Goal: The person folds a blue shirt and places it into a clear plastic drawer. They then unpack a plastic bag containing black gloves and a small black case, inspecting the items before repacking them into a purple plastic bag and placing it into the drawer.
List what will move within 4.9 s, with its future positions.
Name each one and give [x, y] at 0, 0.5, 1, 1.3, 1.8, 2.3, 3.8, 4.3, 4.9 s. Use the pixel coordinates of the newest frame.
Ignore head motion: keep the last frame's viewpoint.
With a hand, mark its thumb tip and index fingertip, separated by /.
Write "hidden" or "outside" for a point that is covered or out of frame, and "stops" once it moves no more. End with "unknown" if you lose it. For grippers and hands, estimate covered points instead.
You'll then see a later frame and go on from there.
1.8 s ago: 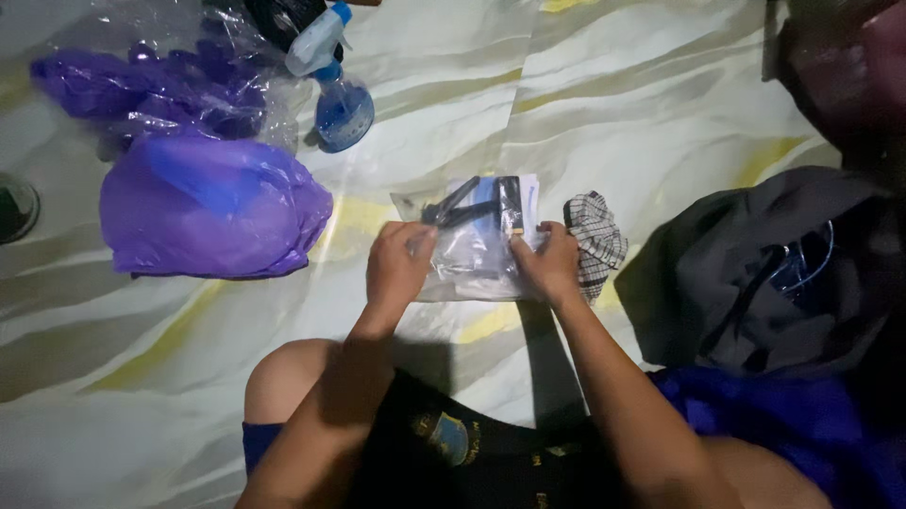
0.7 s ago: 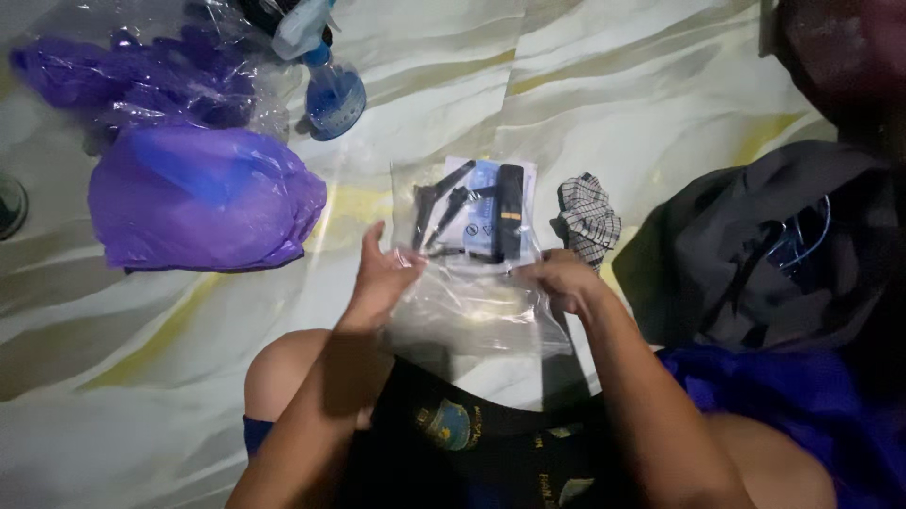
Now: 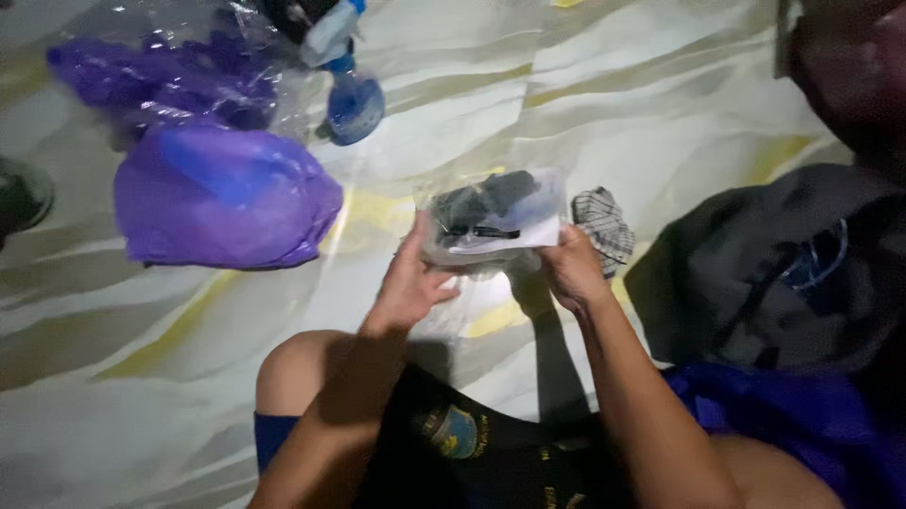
clear bag with booklet and black accessories: [491, 218] [456, 198] [496, 173] [471, 157] [454, 142] stops
purple plastic carrier bag: [224, 198] [224, 198] [224, 198] [222, 243] [372, 270] [468, 265] [469, 265] [479, 251] [496, 263]
left hand: [419, 224]/[436, 241] [420, 229]/[411, 210] [320, 233]/[290, 234] [236, 267]/[176, 302] [406, 312]/[378, 312] [429, 275]/[411, 256] [429, 298]/[419, 226] [421, 219]/[408, 209] [427, 263]/[429, 223]
right hand: [530, 245]/[524, 226] [534, 208]/[505, 212] [533, 207]/[540, 187] [517, 183]/[540, 169] [406, 255]/[426, 204] [496, 332]/[509, 309] [504, 304]/[526, 227] [515, 300]/[507, 273] [544, 237]/[540, 216]

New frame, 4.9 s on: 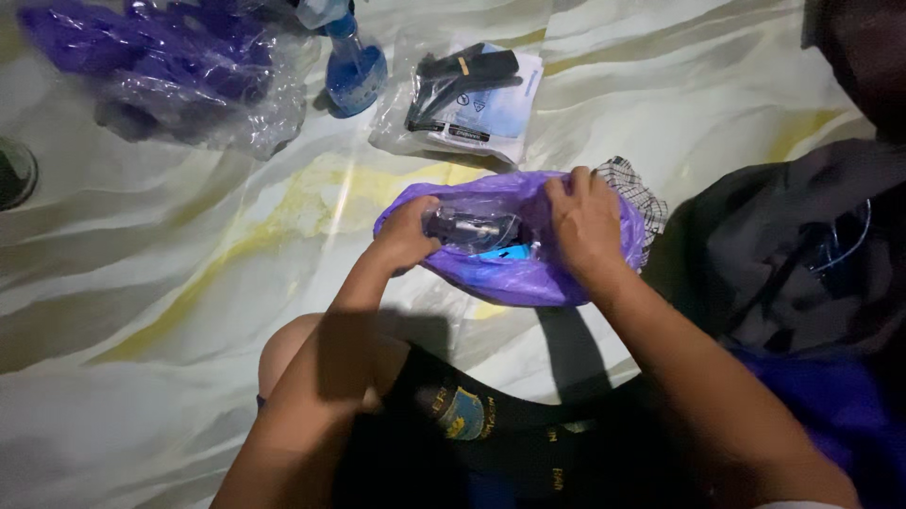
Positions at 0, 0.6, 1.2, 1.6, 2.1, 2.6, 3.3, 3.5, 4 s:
purple plastic carrier bag: [510, 240] [510, 264] [514, 251] [483, 255] [359, 224] [333, 219] stops
black game controller in clear wrap: [471, 228] [461, 200] [487, 223] [615, 205] [545, 233] [502, 245] stops
left hand: [438, 245]/[437, 203] [426, 225]/[426, 197] [412, 212]/[421, 206] [535, 342]/[524, 309] [428, 267]/[417, 221] [468, 245]/[473, 223] [474, 237]/[478, 217] [469, 233]/[468, 213] [470, 235]/[465, 214]
right hand: [560, 210]/[554, 188] [536, 220]/[533, 206] [509, 263]/[518, 216] [615, 257]/[643, 219] [540, 282]/[557, 242] [513, 286]/[550, 254] [554, 256]/[542, 244] [558, 255]/[538, 246] [564, 253]/[550, 246]

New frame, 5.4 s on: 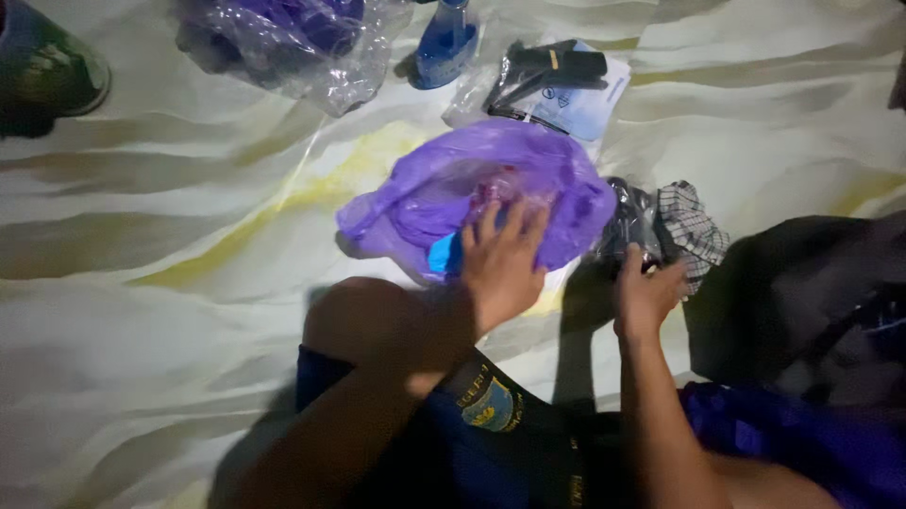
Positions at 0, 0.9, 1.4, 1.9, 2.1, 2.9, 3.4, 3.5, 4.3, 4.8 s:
purple plastic carrier bag: [484, 198] [515, 211] [528, 230] [528, 230] [528, 230] [528, 230] [505, 207] [511, 210] [568, 211] [568, 211]
black game controller in clear wrap: [631, 223] [647, 206] stops
blue-edged white pouch: [444, 254] [444, 254] [547, 237] [524, 138] [520, 141] [481, 139] [423, 91] [427, 91] [443, 83] [475, 125]
crumpled clear wrap with red print: [498, 195] [635, 232] [653, 236] [727, 204] [700, 220] [493, 248] [420, 195] [427, 196] [412, 207] [453, 244]
crumpled clear wrap with red print: hidden hidden [534, 211] [534, 211] [534, 211] [534, 211] [534, 211] [534, 211] [559, 171] [500, 205]
left hand: [543, 274]/[541, 207] [516, 218]/[509, 168] [503, 237]/[503, 223] [471, 166]/[472, 152] [467, 176]/[465, 163] [476, 215]/[459, 181] [398, 166]/[424, 163] [398, 167]/[426, 165] [410, 176]/[441, 166] [440, 197]/[452, 188]
right hand: [635, 242]/[689, 253] [607, 261]/[611, 256] [688, 226]/[724, 207] [774, 188]/[746, 170] [744, 201]/[726, 186] [564, 228]/[559, 200] [542, 210]/[538, 191] [550, 211]/[545, 191] [569, 208]/[564, 190] [493, 241]/[503, 227]

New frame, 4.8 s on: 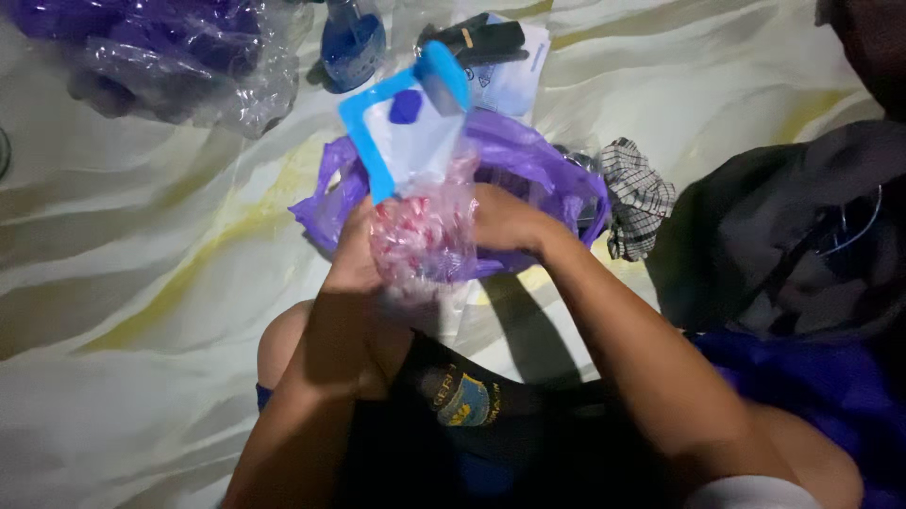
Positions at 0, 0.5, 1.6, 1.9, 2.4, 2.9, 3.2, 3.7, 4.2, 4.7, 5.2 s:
purple plastic carrier bag: [488, 177] [499, 181] [485, 195] [485, 195] [473, 203] [471, 212] [475, 213] [475, 213] [475, 213] [475, 213] [460, 207]
blue-edged white pouch: [406, 123] [362, 108] [361, 108] [422, 144] [448, 145] [433, 155] stops
crumpled clear wrap with red print: [413, 243] [386, 217] [400, 222] [420, 228] [444, 258] [442, 268] [388, 181] stops
crumpled clear wrap with red print: [446, 198] [414, 168] hidden hidden hidden hidden hidden hidden hidden hidden hidden
small clear bag with gray parts: hidden hidden hidden hidden hidden [548, 182] [549, 200] [518, 218] [517, 220] [517, 216] [563, 224]
left hand: [391, 199]/[403, 188] [340, 177]/[362, 170] [351, 183]/[353, 160] [402, 204]/[365, 147] [442, 215]/[467, 165] [444, 223]/[457, 185] [490, 220]/[481, 178] [486, 223]/[484, 213] [490, 228]/[479, 185] [490, 231]/[485, 200] [500, 236]/[499, 214]
right hand: [452, 233]/[460, 218] [553, 190]/[529, 143] [523, 199]/[516, 187] [493, 200]/[485, 203] [496, 194]/[504, 176] [578, 196]/[551, 165] [581, 202]/[544, 180] [534, 221]/[525, 200] [569, 196]/[532, 197] [541, 240]/[540, 208] [596, 213]/[574, 207]

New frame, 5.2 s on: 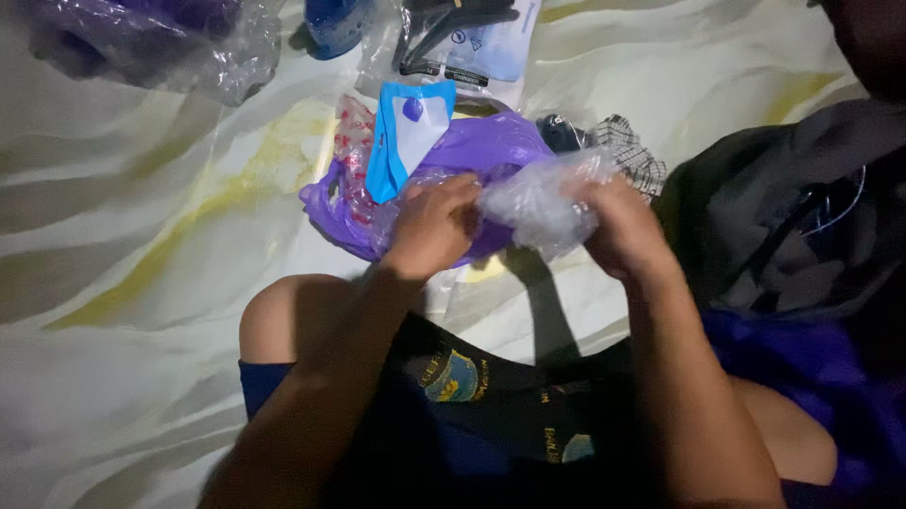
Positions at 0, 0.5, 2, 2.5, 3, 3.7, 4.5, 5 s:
purple plastic carrier bag: [442, 187] [438, 194] [454, 210] [423, 203] [420, 196] [430, 213] [417, 211] [393, 212]
black game controller in clear wrap: [563, 136] [563, 136] [563, 136] [563, 136] [563, 136] [572, 198] [432, 185] [379, 205]
blue-edged white pouch: [409, 130] [409, 130] [409, 130] [389, 208] [455, 218] stops
crumpled clear wrap with red print: [355, 158] [348, 190] [405, 230] [420, 276] [416, 257] stops
small clear bag with gray parts: [545, 202] [532, 178] [484, 192] [484, 192] [484, 192] [484, 192] hidden hidden
left hand: [484, 216]/[483, 193] [467, 206]/[442, 197] [352, 222]/[364, 193] [312, 193]/[308, 155] [343, 234]/[326, 181] [372, 262]/[323, 232] [280, 223]/[319, 245] [229, 191]/[262, 200]
right hand: [582, 191]/[560, 185] [567, 159]/[562, 151] [401, 185]/[396, 148] [434, 242]/[401, 230] [431, 253]/[431, 211] [557, 232]/[579, 190] [460, 181]/[484, 158] [567, 264]/[573, 241]

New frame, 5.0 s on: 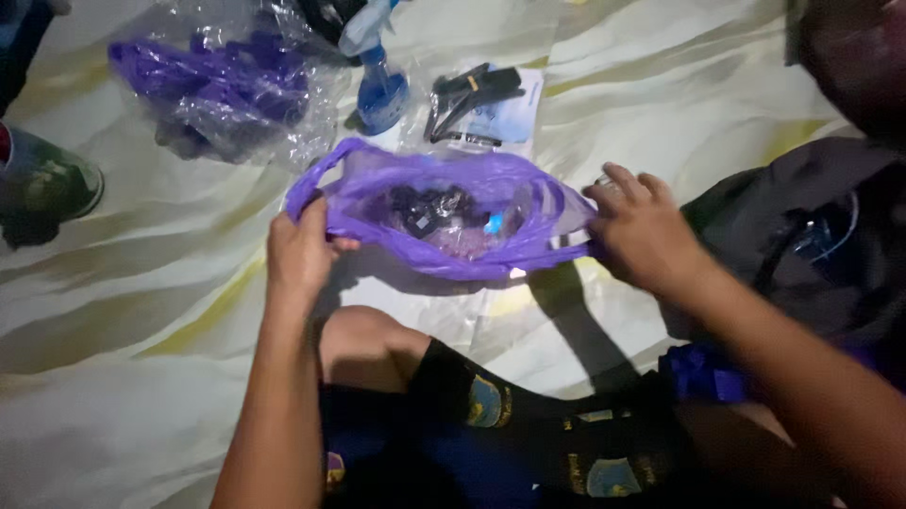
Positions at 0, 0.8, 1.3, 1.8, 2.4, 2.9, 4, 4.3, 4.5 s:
purple plastic carrier bag: [446, 209] [494, 265] [485, 271] [484, 310] [503, 267] [512, 283] [527, 261] [527, 254] [515, 258]
left hand: [320, 200]/[341, 209] [437, 257]/[394, 192] [415, 223]/[403, 198] [456, 261]/[445, 261] [489, 237]/[479, 212] [495, 250]/[478, 240] [501, 231]/[476, 208] [515, 221]/[512, 212] [490, 182]/[502, 184]
right hand: [592, 251]/[595, 232] [661, 160]/[627, 138] [551, 235]/[554, 230] [523, 263]/[532, 283] [543, 246]/[540, 241] [530, 270]/[552, 277] [577, 246]/[585, 220] [580, 225]/[582, 209] [542, 242]/[538, 226]

